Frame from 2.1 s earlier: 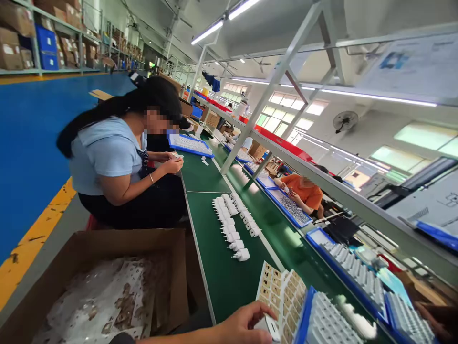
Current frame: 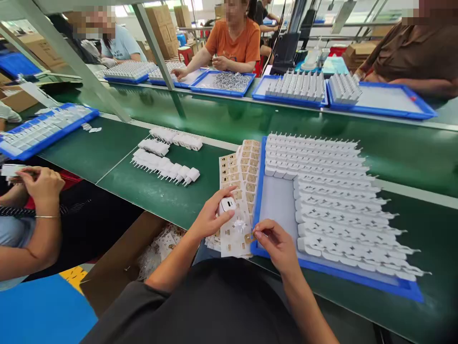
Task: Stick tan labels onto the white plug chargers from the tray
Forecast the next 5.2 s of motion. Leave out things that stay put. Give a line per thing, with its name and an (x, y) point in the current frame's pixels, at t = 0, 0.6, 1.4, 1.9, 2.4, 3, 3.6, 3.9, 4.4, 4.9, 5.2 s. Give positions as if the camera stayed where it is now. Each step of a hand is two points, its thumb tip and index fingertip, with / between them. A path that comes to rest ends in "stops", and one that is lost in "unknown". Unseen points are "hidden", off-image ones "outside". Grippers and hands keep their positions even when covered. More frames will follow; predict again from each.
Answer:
white plug charger: (227, 205) (244, 217) (248, 222) (249, 224) (247, 224) (249, 225) (247, 227) (247, 226) (246, 228) (191, 197) (170, 199)
tan label: (250, 234) (238, 235) (255, 227) (253, 226) (251, 227) (251, 227) (250, 231) (250, 234) (249, 233) (203, 263) hidden
left hand: (233, 208)/(234, 187) (250, 230)/(252, 202) (248, 232)/(250, 214) (249, 233)/(251, 216) (249, 232)/(252, 217) (248, 234)/(247, 221) (251, 234)/(243, 226) (252, 234)/(248, 234) (250, 236)/(244, 228) (197, 205)/(187, 195) (172, 205)/(165, 195)
right hand: (257, 232)/(255, 233) (246, 232)/(244, 235) (264, 224)/(266, 223) (261, 222)/(263, 222) (257, 222)/(261, 221) (261, 218)/(265, 215) (258, 226)/(252, 221) (253, 228)/(254, 227) (254, 227)/(252, 221) (203, 254)/(197, 254) (170, 266)/(161, 252)

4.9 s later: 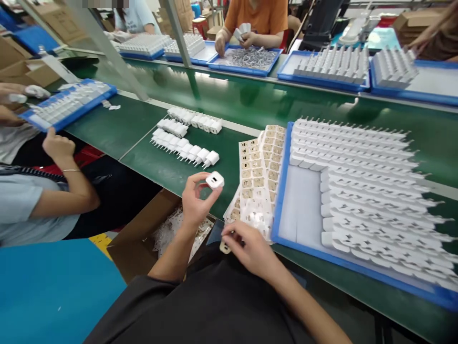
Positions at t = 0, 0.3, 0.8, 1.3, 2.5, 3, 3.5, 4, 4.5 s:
white plug charger: (214, 181) (191, 181) (221, 159) stops
white plug charger: (295, 160) (295, 160) (295, 160) (295, 160) (295, 160) (295, 160) (300, 158) (235, 190) (256, 188)
tan label: hidden hidden hidden hidden (257, 201) (278, 215) stops
sheet of tan labels: (254, 186) (254, 186) (254, 186) (253, 191) (261, 193) (260, 178) stops
left hand: (221, 189)/(211, 178) (194, 187)/(187, 177) (225, 162)/(224, 153) (245, 187)/(246, 172) (258, 188)/(257, 184) (280, 167)/(285, 152) (294, 165)/(302, 160) (243, 196)/(236, 183) (258, 197)/(251, 180)
right hand: (226, 237)/(220, 237) (188, 244)/(179, 231) (210, 248)/(199, 240) (260, 197)/(255, 189) (264, 206)/(257, 208) (290, 218)/(286, 220) (291, 219)/(286, 223) (289, 217)/(285, 219) (289, 217)/(287, 219)

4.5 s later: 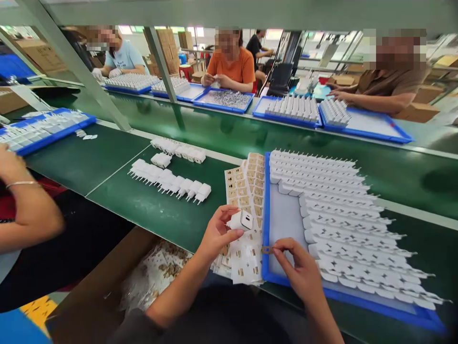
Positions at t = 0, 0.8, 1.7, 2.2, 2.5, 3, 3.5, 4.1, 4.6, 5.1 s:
white plug charger: (241, 221) (257, 239) (257, 243) (257, 245) (258, 247) (254, 238) (255, 243) (189, 214) (183, 156) (186, 159)
tan label: (267, 250) (263, 262) (264, 245) (261, 247) (260, 250) (258, 249) (257, 251) hidden hidden hidden
left hand: (244, 232)/(236, 212) (260, 249)/(257, 227) (264, 256)/(263, 234) (263, 255)/(263, 236) (261, 259)/(257, 239) (262, 253)/(261, 253) (260, 255)/(257, 247) (194, 219)/(186, 205) (187, 161)/(185, 154) (190, 163)/(188, 157)
right hand: (276, 249)/(275, 251) (272, 256)/(271, 258) (275, 241)/(274, 243) (268, 241)/(270, 244) (275, 236)/(277, 231) (263, 246)/(265, 241) (263, 244)/(261, 237) (177, 294)/(168, 296) (182, 300)/(172, 295) (190, 306)/(179, 299)

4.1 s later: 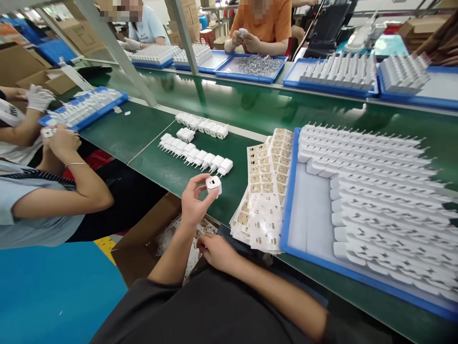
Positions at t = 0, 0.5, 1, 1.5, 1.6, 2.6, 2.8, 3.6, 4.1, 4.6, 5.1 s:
white plug charger: (213, 184) (207, 131) (209, 135) (222, 142) (229, 146) (234, 150) stops
sheet of tan labels: (263, 196) (263, 196) (263, 196) (263, 196) (263, 196) (266, 202) (266, 199) (266, 202) (264, 196) (266, 192) (281, 190)
left hand: (218, 189)/(211, 176) (211, 136)/(209, 129) (214, 139)/(211, 133) (224, 147)/(223, 139) (232, 149)/(230, 140) (268, 177)/(274, 166) (269, 178)/(275, 167) (271, 178)/(274, 166) (273, 177)/(275, 166) (272, 177)/(275, 166) (313, 177)/(318, 157)
right hand: (202, 250)/(195, 249) (206, 255)/(198, 249) (213, 260)/(204, 254) (214, 261)/(205, 255) (214, 261)/(205, 255) (274, 195)/(273, 186) (270, 193)/(272, 185) (267, 193)/(273, 183) (271, 190)/(274, 185) (277, 192)/(273, 194) (285, 214)/(281, 216)

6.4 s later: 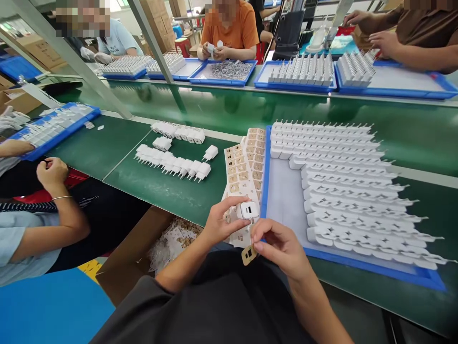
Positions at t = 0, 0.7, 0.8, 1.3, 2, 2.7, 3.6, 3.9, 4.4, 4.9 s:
white plug charger: (248, 210) (246, 215) (246, 215) (243, 216) (245, 211) (239, 215) (160, 199) (180, 194) (212, 148) (217, 153)
tan label: (249, 254) (252, 217) (251, 217) (248, 217) (246, 214) (243, 220) hidden hidden hidden hidden
left hand: (248, 222)/(248, 200) (250, 229)/(252, 204) (250, 229)/(252, 205) (249, 229)/(251, 205) (246, 224)/(242, 208) (247, 225)/(241, 217) (168, 201)/(159, 191) (189, 195)/(183, 185) (225, 153)/(221, 149) (232, 175)/(230, 167)
right hand: (257, 240)/(258, 243) (261, 211)/(261, 211) (260, 210)/(261, 211) (254, 212)/(257, 212) (248, 216)/(249, 204) (249, 216)/(248, 212) (188, 245)/(176, 237) (195, 256)/(185, 256) (207, 273)/(193, 265) (254, 206)/(253, 194)

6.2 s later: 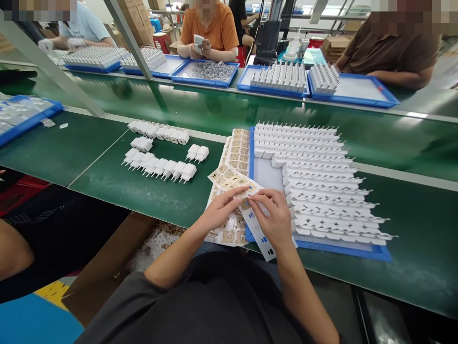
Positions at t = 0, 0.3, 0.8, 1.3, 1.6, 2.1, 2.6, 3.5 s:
white plug charger: (277, 161) (277, 161) (281, 158) (271, 181) (244, 207) (239, 213) stops
tan label: (245, 204) (256, 207) (262, 214) (259, 212) (241, 230) (241, 230) (245, 214) (241, 214)
left hand: (244, 198)/(249, 187) (246, 199)/(247, 187) (279, 165)/(283, 154) (274, 190)/(269, 168) (246, 218)/(244, 197) (234, 215)/(235, 199) (242, 221)/(241, 204) (242, 220)/(240, 206)
right hand: (254, 200)/(248, 200) (264, 207)/(261, 208) (274, 215)/(268, 217) (269, 214)/(265, 217) (250, 227)/(248, 230) (248, 225)/(246, 227) (254, 208)/(253, 208) (250, 209)/(250, 209)

